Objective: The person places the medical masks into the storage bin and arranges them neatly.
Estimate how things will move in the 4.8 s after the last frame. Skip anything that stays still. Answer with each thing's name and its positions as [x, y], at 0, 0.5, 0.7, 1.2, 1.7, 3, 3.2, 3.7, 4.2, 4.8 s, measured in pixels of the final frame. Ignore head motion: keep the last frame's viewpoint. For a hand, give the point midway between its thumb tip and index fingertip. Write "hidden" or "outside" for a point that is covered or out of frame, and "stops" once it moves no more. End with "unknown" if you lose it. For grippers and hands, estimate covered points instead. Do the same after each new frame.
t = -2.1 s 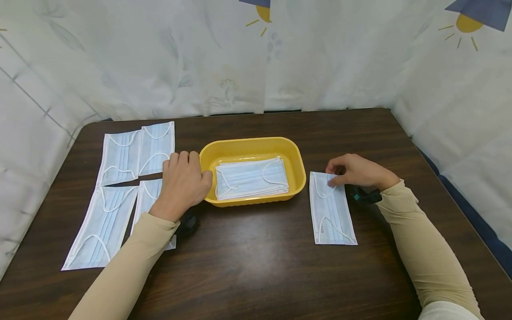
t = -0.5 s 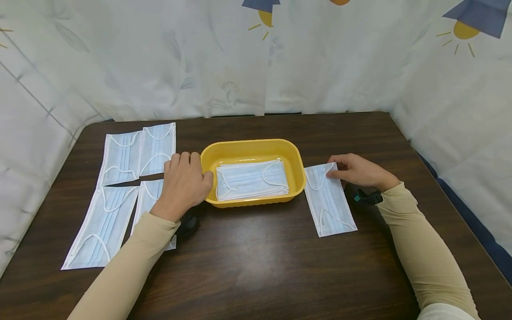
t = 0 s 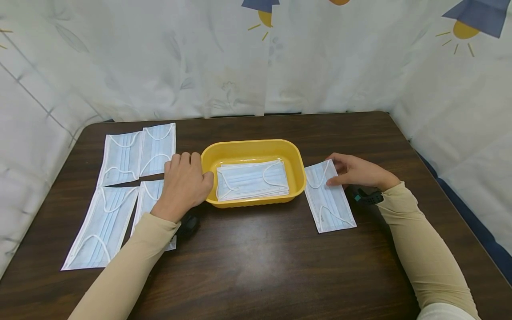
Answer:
light blue medical mask: [329, 196] [329, 199] [329, 199] [330, 198] [332, 191] [341, 170] [339, 164] [326, 157] [312, 149] [293, 143]
right hand: [319, 176] [322, 183] [323, 184] [322, 183] [325, 175] [340, 155] [338, 150] [325, 142] [309, 132] [289, 127]

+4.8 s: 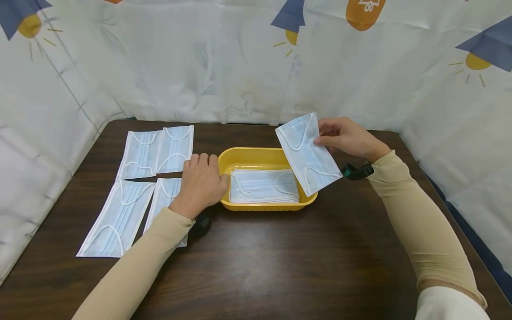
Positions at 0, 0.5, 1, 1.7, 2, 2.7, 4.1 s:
light blue medical mask: [308, 154] [294, 155] [283, 161] [275, 170] [272, 173] [267, 181] [263, 187]
right hand: [305, 138] [291, 139] [278, 147] [267, 157] [263, 161] [256, 169] [244, 168]

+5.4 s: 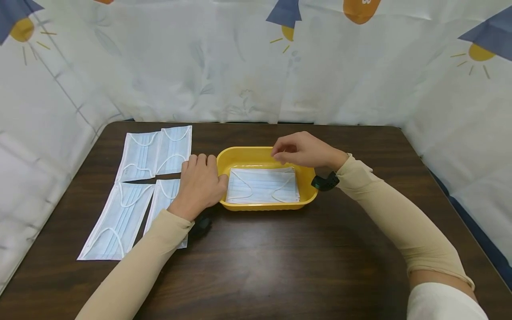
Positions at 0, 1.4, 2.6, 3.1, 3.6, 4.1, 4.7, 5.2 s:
right hand: [267, 159] [293, 151] [299, 163] [301, 163] [302, 164] [306, 167] [302, 169] [307, 167]

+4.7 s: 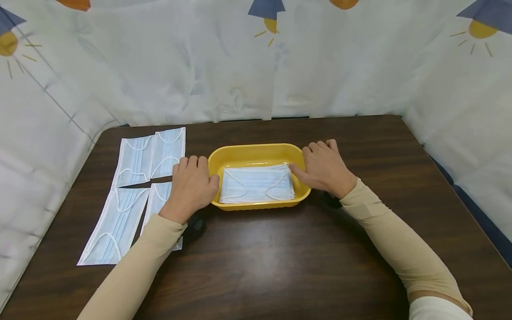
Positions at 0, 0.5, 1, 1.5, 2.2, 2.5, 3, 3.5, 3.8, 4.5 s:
left hand: [197, 174] [197, 174] [196, 175] [201, 171] [180, 169] [166, 169] [138, 178] [122, 182] [115, 186] [98, 197]

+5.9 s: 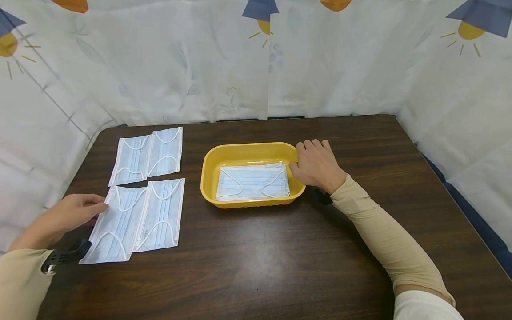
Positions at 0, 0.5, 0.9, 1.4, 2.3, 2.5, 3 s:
light blue medical mask: hidden [115, 221] [114, 220] [109, 220] [104, 213] [109, 210] [129, 192]

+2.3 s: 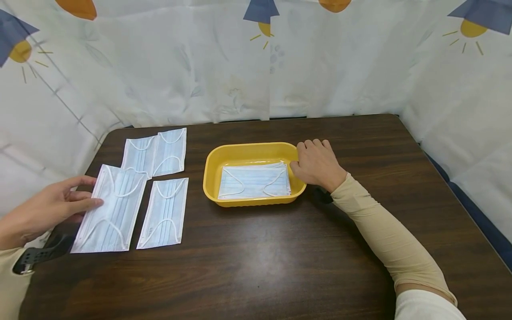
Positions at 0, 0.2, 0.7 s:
light blue medical mask: [110, 209] [114, 205] [131, 188]
left hand: [89, 194] [94, 191] [107, 177]

